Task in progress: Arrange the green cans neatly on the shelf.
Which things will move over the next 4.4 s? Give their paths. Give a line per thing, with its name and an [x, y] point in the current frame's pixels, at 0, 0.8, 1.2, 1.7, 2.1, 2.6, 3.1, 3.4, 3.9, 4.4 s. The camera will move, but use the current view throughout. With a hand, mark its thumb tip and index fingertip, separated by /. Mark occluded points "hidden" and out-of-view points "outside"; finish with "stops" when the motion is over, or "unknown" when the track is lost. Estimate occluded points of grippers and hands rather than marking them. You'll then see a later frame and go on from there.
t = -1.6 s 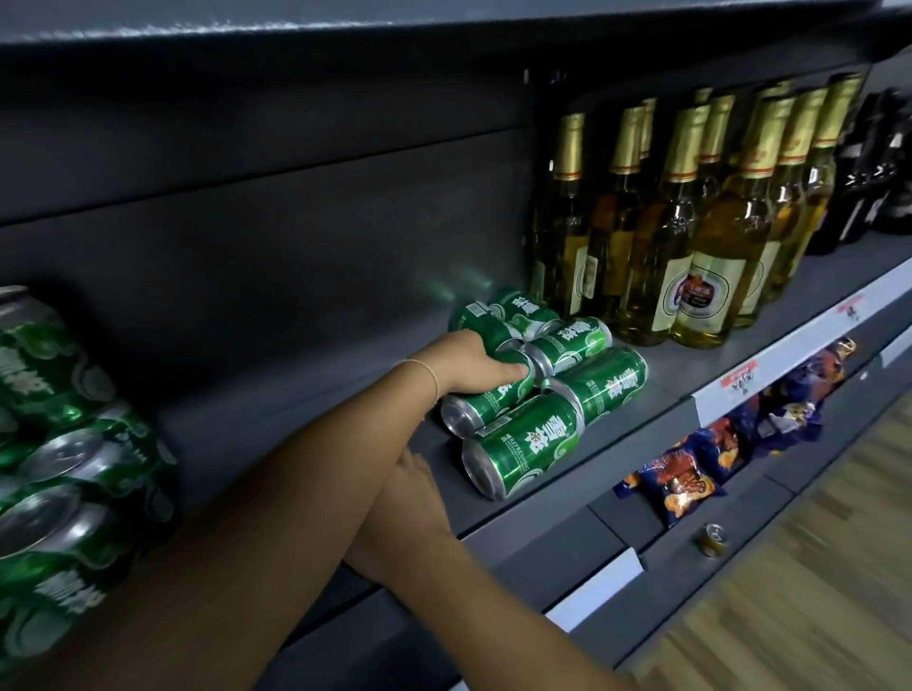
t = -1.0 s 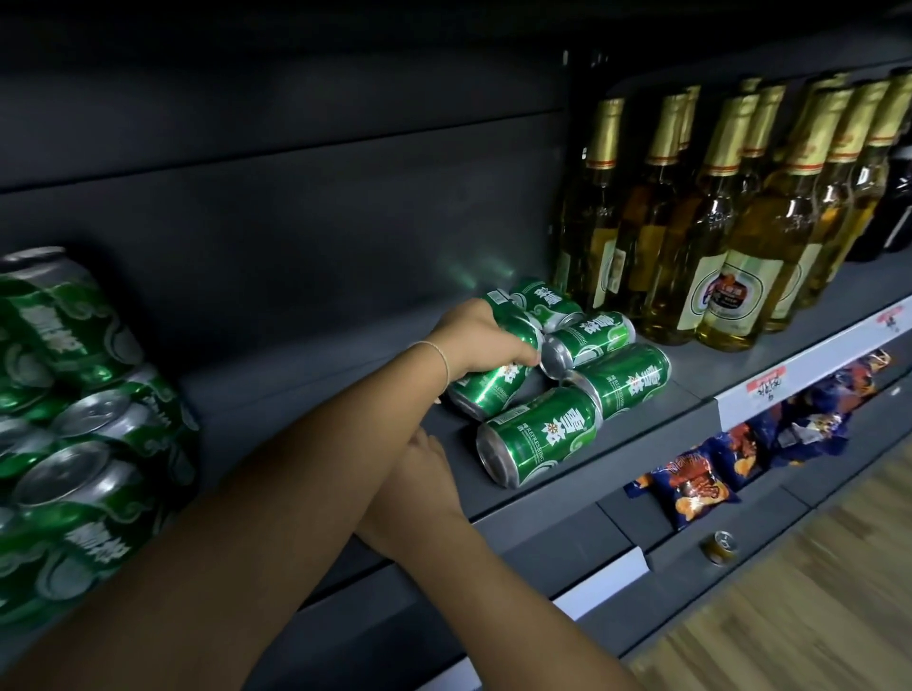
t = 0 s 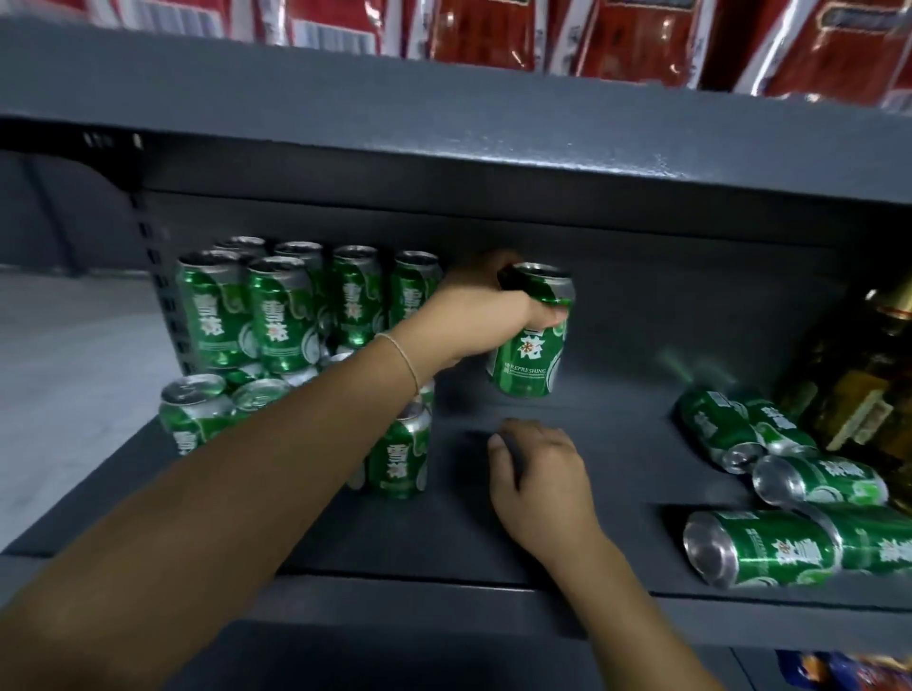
green beer can: [532, 333] [379, 312] [364, 333] [360, 331] [360, 331] [358, 330] [355, 330] [355, 332] [355, 321] [355, 321]
left hand: [573, 314]/[540, 278] [387, 287]/[396, 249] [366, 306]/[375, 267] [353, 301]/[364, 274] [348, 299]/[358, 276] [349, 297]/[348, 286] [346, 296]/[335, 291] [347, 296]/[344, 288] [372, 250]/[366, 255] [511, 296]/[524, 294]
right hand: [499, 445]/[497, 438] [364, 396]/[378, 377] [366, 392]/[382, 371] [363, 399]/[381, 382] [371, 408]/[382, 392] [370, 407]/[382, 391] [370, 408]/[383, 392] [369, 408]/[382, 393] [372, 396]/[387, 380] [494, 414]/[508, 399]

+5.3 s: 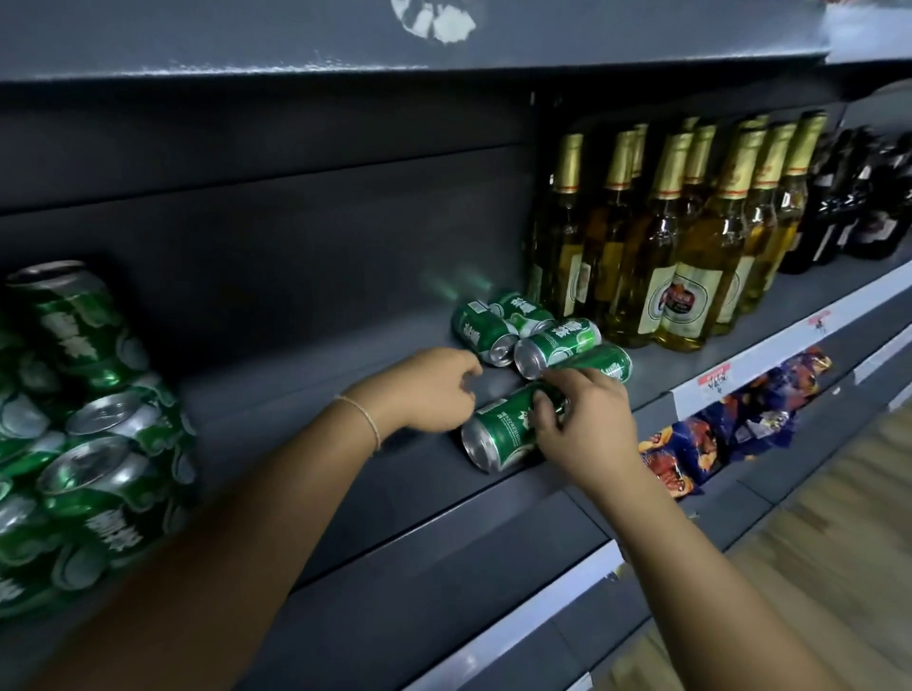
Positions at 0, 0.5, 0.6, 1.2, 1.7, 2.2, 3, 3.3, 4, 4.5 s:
green beer can: [509, 429] [505, 407] [487, 389] [393, 377] [214, 350] [121, 344] [88, 354] [77, 357] [57, 359] [57, 359]
left hand: [469, 394]/[479, 372] [512, 453]/[488, 436] [502, 434]/[480, 424] [391, 446]/[358, 392] [216, 498]/[213, 492] [121, 550]/[136, 557] [147, 559]/[157, 567] [138, 550]/[142, 561] [288, 467]/[293, 468] [527, 388]/[518, 368]
right hand: [539, 395]/[543, 383] [565, 391]/[554, 384] [552, 385]/[547, 386] [354, 380]/[364, 370] [144, 379]/[166, 347] [33, 374]/[81, 323] [34, 374]/[55, 318] [23, 373]/[57, 319] [302, 296]/[308, 289] [588, 318]/[595, 316]

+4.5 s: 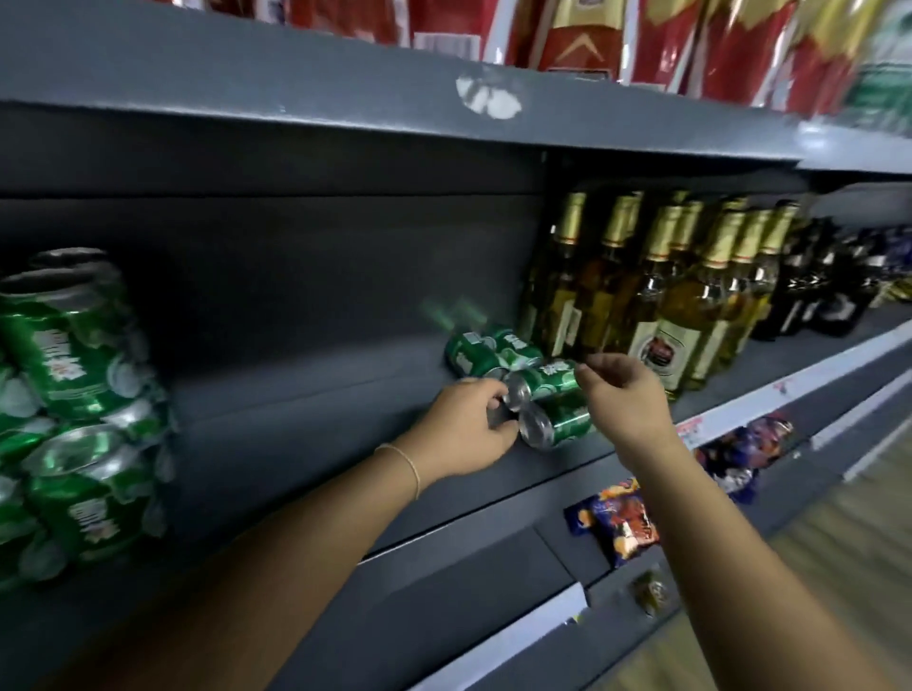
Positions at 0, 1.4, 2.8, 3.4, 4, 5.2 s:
green beer can: [557, 419] [396, 362] outside outside outside outside
left hand: [516, 421]/[509, 400] [401, 413]/[349, 399] outside outside outside [257, 439]/[288, 388]
right hand: [579, 360]/[584, 360] [393, 341]/[389, 351] outside outside outside [353, 340]/[347, 330]

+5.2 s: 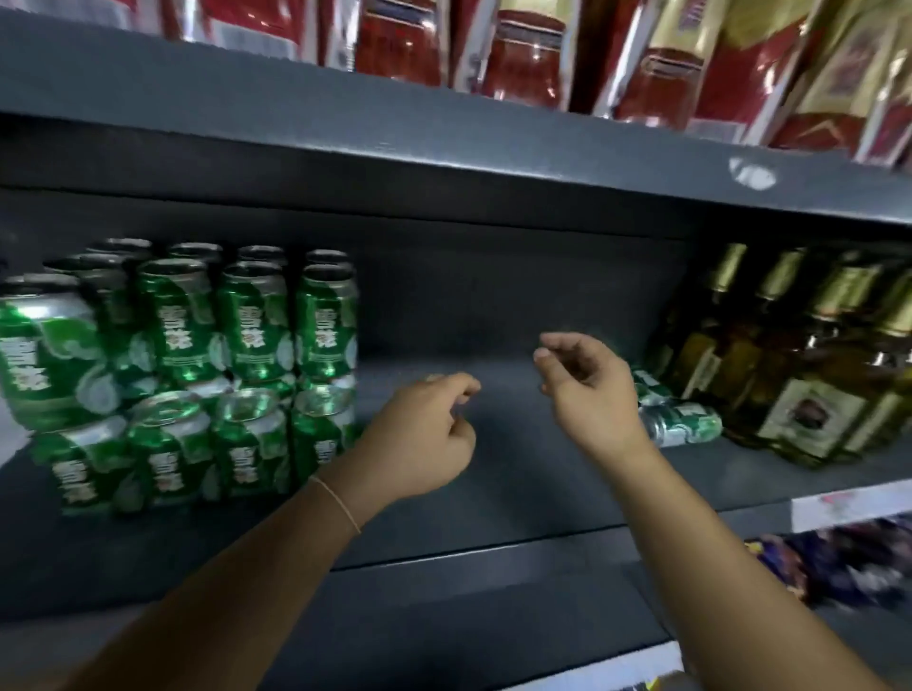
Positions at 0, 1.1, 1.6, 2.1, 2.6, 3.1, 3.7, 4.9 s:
green beer can: [681, 425] [678, 425] [675, 424] [664, 404] [592, 363] [450, 355] [227, 371] [160, 347]
left hand: [459, 418]/[481, 382] [621, 444]/[625, 426] [618, 448]/[619, 428] [668, 450]/[636, 422] [614, 409]/[577, 395] [478, 408]/[447, 398] [253, 455]/[237, 425] [192, 525]/[189, 532]
right hand: [539, 351]/[537, 342] [694, 399]/[719, 414] [670, 400]/[691, 407] [656, 397]/[668, 368] [620, 333]/[607, 320] [462, 349]/[454, 328] [203, 375]/[236, 314] [109, 345]/[187, 280]

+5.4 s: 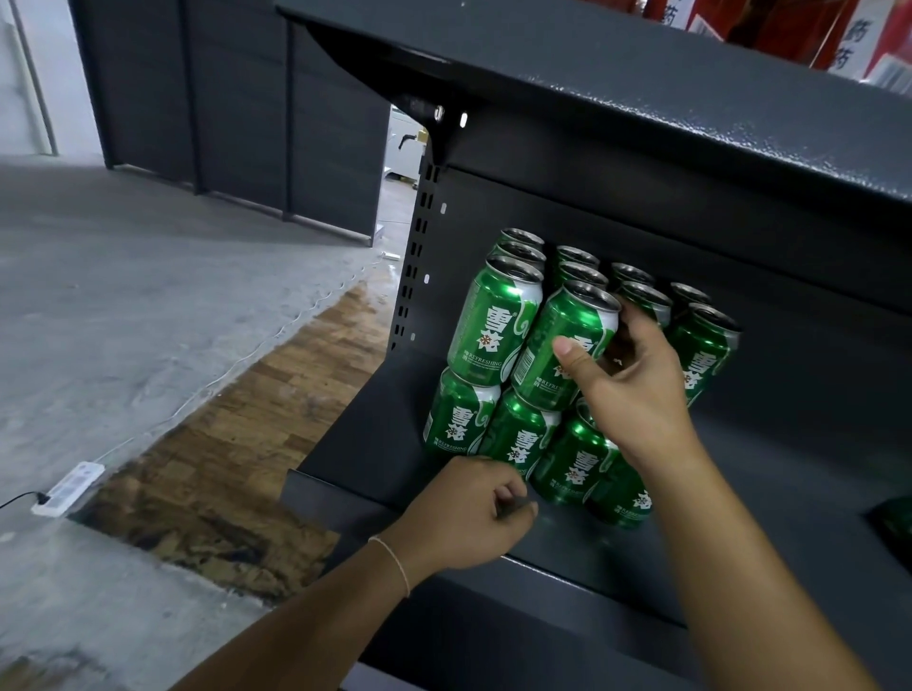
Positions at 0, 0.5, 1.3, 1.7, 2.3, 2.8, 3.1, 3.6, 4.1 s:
green beer can: [895, 530] [895, 530] [909, 533] outside [904, 527] [902, 523] [890, 493] [824, 455] [705, 406]
left hand: [537, 501]/[528, 503] [560, 493]/[557, 502] [908, 580]/[904, 583] outside [897, 562]/[891, 548] outside outside outside/[858, 475] [761, 487]/[693, 384]
right hand: [555, 336]/[596, 292] [642, 360]/[669, 333] outside outside outside outside outside outside/[885, 404] [748, 417]/[771, 355]

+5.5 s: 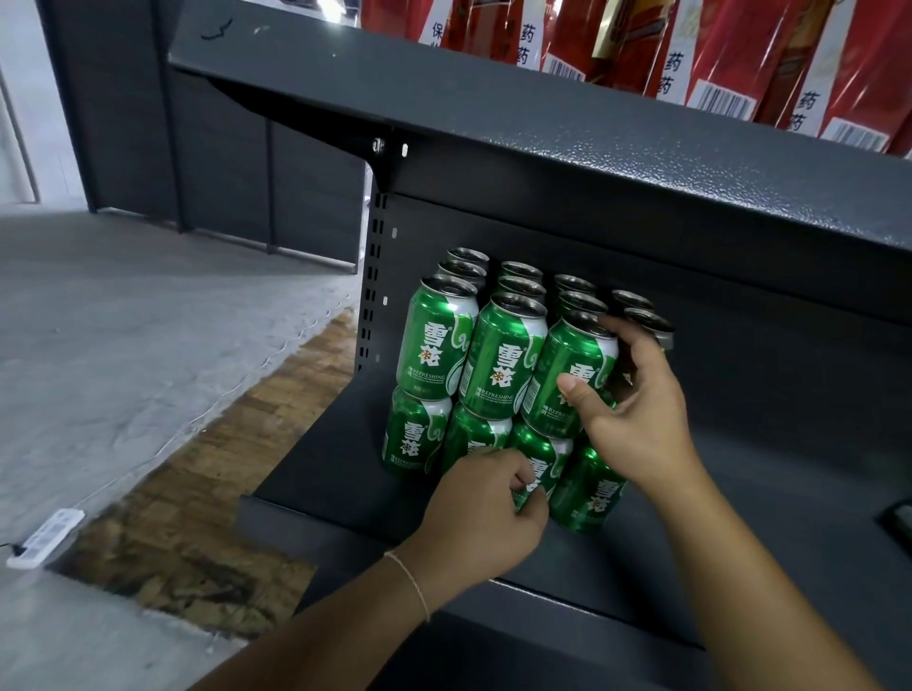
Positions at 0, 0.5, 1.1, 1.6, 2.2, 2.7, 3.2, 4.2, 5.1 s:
green beer can: [902, 521] [902, 521] [902, 521] [902, 521] [899, 530] [895, 518] [821, 472] [624, 388] [624, 393]
left hand: [542, 482]/[537, 475] [595, 498]/[591, 492] [856, 543]/[849, 527] outside [896, 542]/[892, 535] outside outside/[868, 497] [657, 522]/[618, 532] [637, 569]/[625, 570]
right hand: [561, 376]/[599, 319] [627, 374]/[648, 339] outside outside outside outside outside [652, 390]/[671, 347] [644, 391]/[668, 348]

